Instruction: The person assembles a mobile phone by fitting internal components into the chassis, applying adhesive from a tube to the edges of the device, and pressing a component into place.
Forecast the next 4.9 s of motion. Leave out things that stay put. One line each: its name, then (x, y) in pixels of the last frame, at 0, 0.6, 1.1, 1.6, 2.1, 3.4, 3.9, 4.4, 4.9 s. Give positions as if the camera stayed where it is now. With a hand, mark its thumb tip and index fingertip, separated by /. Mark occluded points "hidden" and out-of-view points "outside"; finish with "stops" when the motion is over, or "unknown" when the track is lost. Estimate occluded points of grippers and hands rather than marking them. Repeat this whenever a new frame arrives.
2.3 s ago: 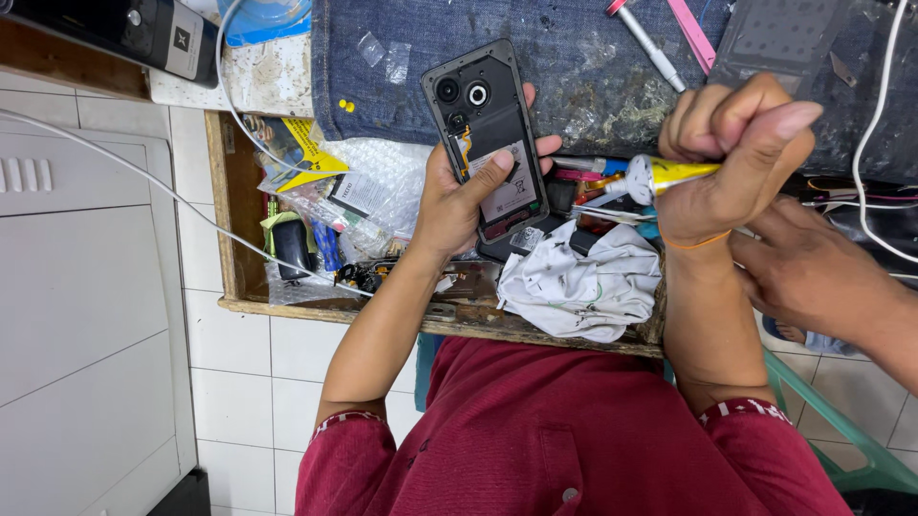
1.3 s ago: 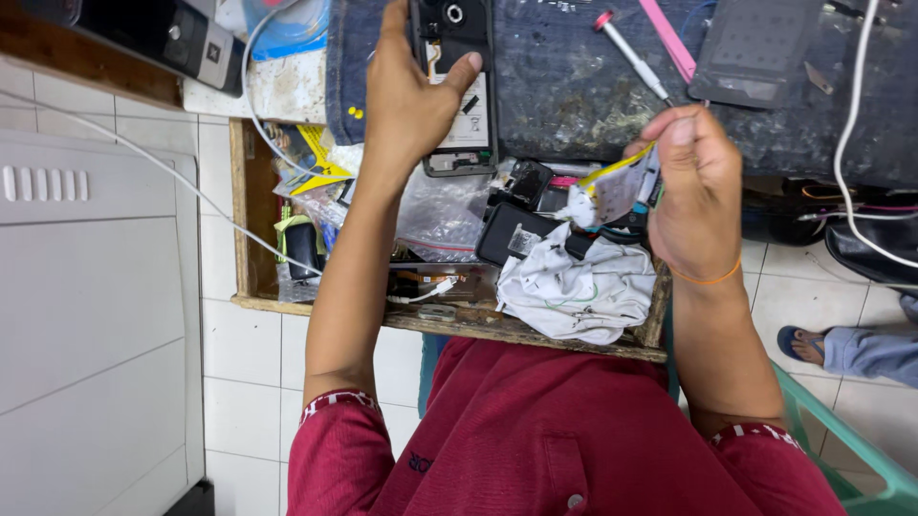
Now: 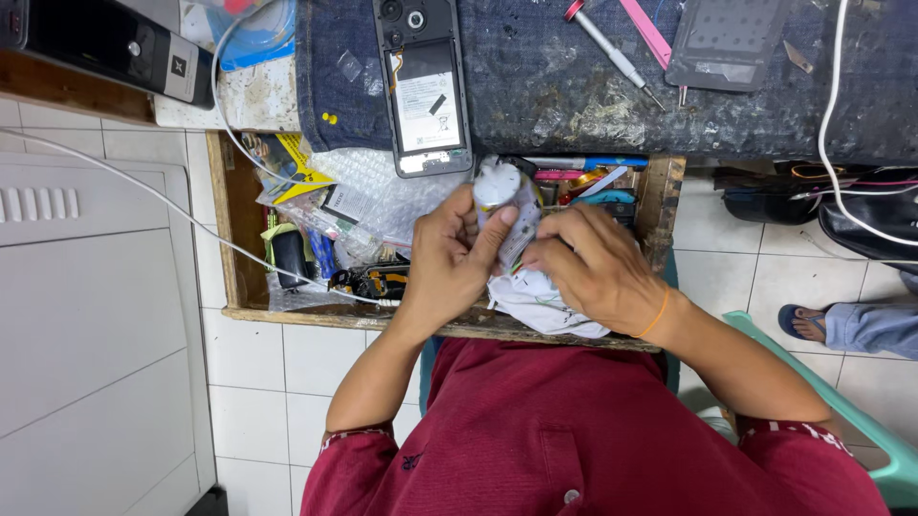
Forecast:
yellow and silver adhesive tube: (512, 218) (505, 229) (404, 191) (470, 221) (458, 227) (405, 193) (478, 213) (631, 240) (645, 258)
green rubber band: hidden (520, 284) (508, 272) (496, 260) (487, 268) (562, 140) (627, 39) stops
left hand: (509, 211)/(507, 205) (498, 209)/(505, 200) (384, 188)/(382, 171) (455, 204)/(454, 194) (433, 209)/(432, 197) (424, 190)/(381, 166) (480, 206)/(472, 189) (617, 256)/(607, 211) (635, 274)/(634, 232)
right hand: (538, 265)/(533, 255) (538, 267)/(531, 257) (544, 241)/(542, 238) (531, 240)/(531, 236) (526, 257)/(524, 255) (580, 175)/(577, 164) (530, 268)/(539, 240) (680, 233)/(679, 210) (700, 205)/(693, 208)

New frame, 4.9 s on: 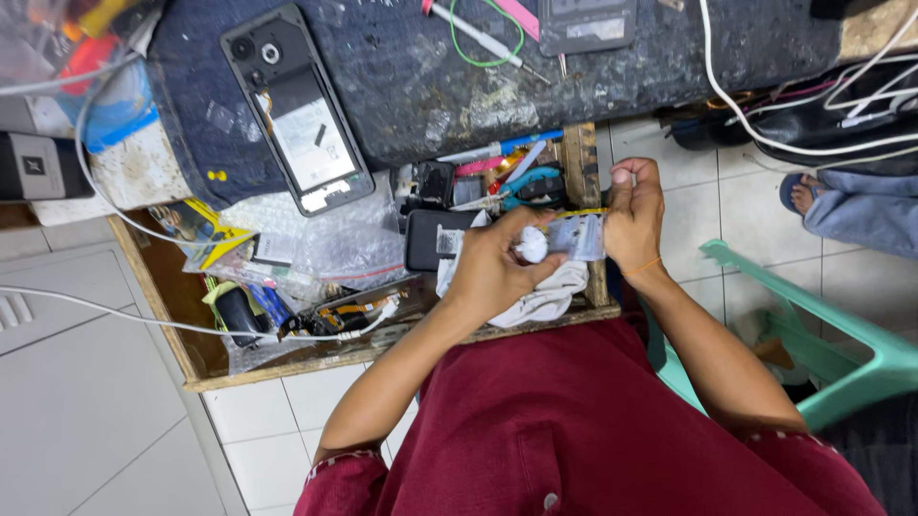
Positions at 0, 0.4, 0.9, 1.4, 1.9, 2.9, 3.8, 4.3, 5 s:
yellow and silver adhesive tube: (577, 236) (602, 234) (586, 242) (610, 223) (497, 219) (466, 180) (454, 172) (455, 197) (446, 215)
left hand: (563, 259)/(551, 220) (616, 253)/(601, 210) (582, 267)/(563, 225) (617, 249)/(602, 207) (456, 233)/(422, 150) (462, 250)/(446, 207) (461, 237)/(457, 225) (459, 244)/(460, 237) (455, 255)/(458, 250)
right hand: (619, 167)/(616, 171) (620, 159)/(620, 163) (633, 167)/(632, 163) (611, 154)/(612, 151) (570, 265)/(561, 234) (493, 253)/(485, 237) (474, 243)/(496, 215) (480, 250)/(480, 230) (473, 271)/(488, 227)

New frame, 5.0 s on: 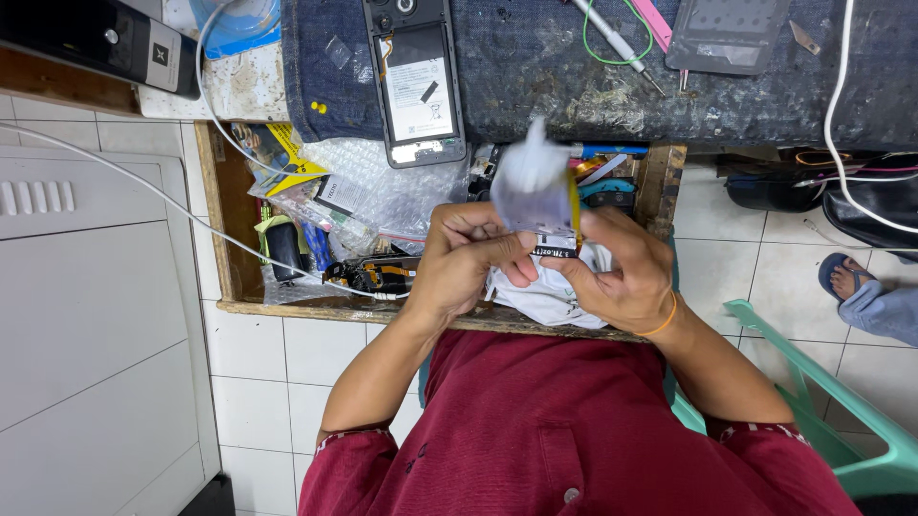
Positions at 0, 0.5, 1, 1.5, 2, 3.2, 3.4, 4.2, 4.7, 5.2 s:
black phone with exposed battery: (415, 69) (415, 69) (415, 69) (415, 69) (415, 69) (415, 69) (417, 70) (499, 174) (505, 158) (504, 155)
yellow and silver adhesive tube: (538, 193) (570, 179) (553, 182) (568, 200) (562, 199) (605, 183) (601, 167) (613, 119) (523, 82) (511, 76)
left hand: (531, 236)/(536, 232) (537, 238)/(552, 234) (553, 252)/(549, 227) (544, 243)/(552, 235) (542, 248)/(543, 215) (453, 166)/(432, 136) (424, 127)/(361, 81) (502, 152)/(495, 113) (511, 144)/(504, 122) (510, 145)/(507, 125)
right hand: (546, 257)/(588, 215) (565, 251)/(580, 242) (573, 243)/(608, 214) (568, 248)/(589, 234) (565, 246)/(598, 207) (593, 211)/(612, 164) (598, 195)/(596, 162) (596, 147)/(611, 101) (525, 108)/(529, 73) (520, 99)/(521, 76)

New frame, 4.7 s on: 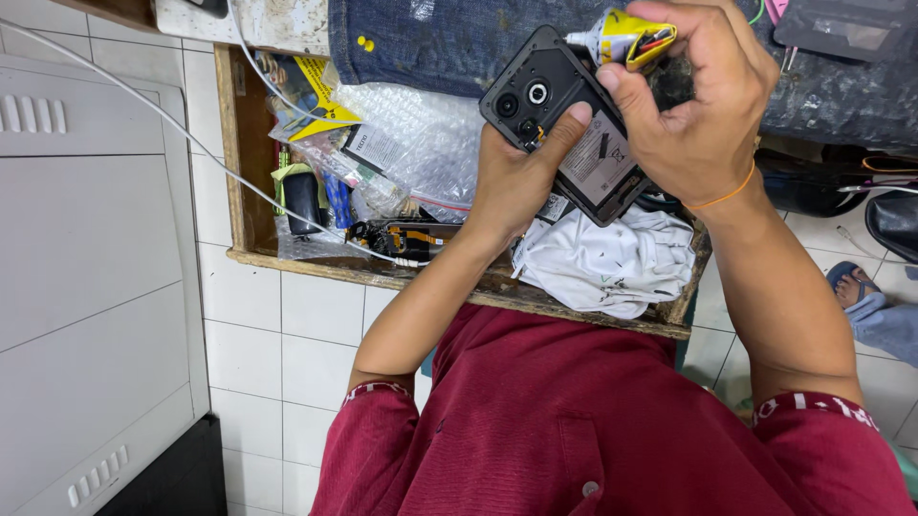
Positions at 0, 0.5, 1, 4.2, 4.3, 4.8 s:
yellow and silver adhesive tube: (628, 39) (616, 29) (613, 32) hidden (654, 23) (670, 42)
left hand: (585, 111)/(579, 84) (584, 112)/(583, 89) (583, 109)/(582, 89) (587, 96)/(589, 86) (594, 87)/(596, 79) (594, 90)/(596, 74)

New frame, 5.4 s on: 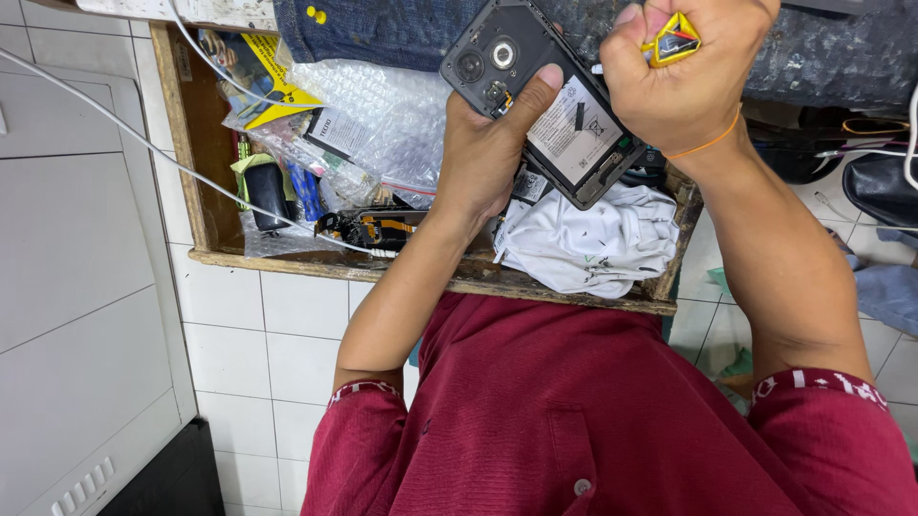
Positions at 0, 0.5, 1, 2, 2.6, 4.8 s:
black phone with exposed battery: (544, 97) (540, 96) (539, 99) (537, 96) (541, 96) (542, 125)
yellow and silver adhesive tube: (666, 43) (686, 74) (708, 105) (719, 150) (679, 192) hidden
left hand: (555, 75)/(557, 46) (550, 76)/(546, 40) (548, 78)/(545, 47) (544, 76)/(540, 50) (548, 72)/(550, 56) (565, 136)/(560, 110)
right hand: (644, 24)/(653, 42) (660, 51)/(682, 73) (674, 71)/(703, 105) (684, 112)/(713, 142) (642, 158)/(672, 180) unknown

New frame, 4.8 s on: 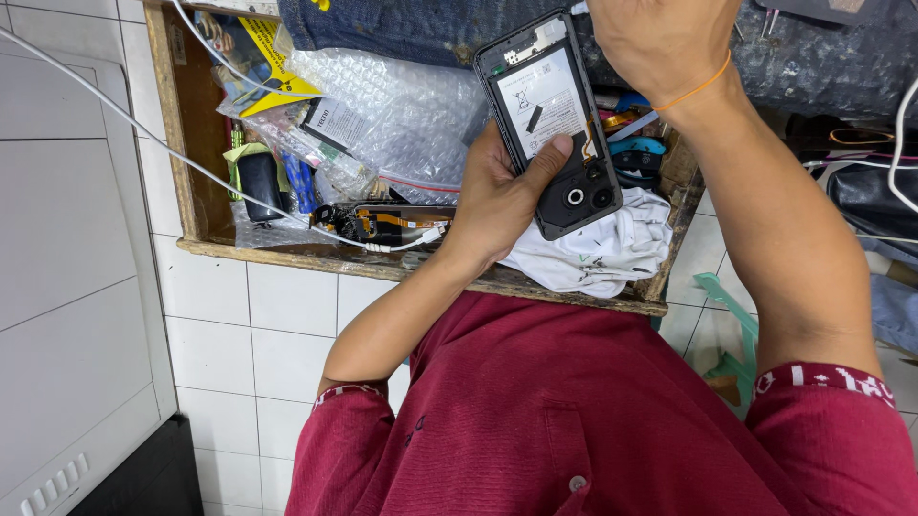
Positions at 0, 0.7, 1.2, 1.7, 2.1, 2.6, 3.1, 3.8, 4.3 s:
black phone with exposed battery: (548, 123) (551, 124) (549, 124) (549, 124) (548, 122) (533, 110) (459, 69) (469, 91) (463, 87)
yellow and silver adhesive tube: hidden hidden (664, 42) (677, 99) (688, 149) (718, 178) (738, 159) (721, 145) (691, 163)
left hand: (570, 135)/(566, 109) (570, 139)/(567, 113) (567, 137)/(565, 116) (566, 137)/(566, 115) (564, 134)/(562, 115) (547, 119)/(540, 92) (419, 93)/(518, 24) (431, 164)/(522, 62) (408, 162)/(514, 62)

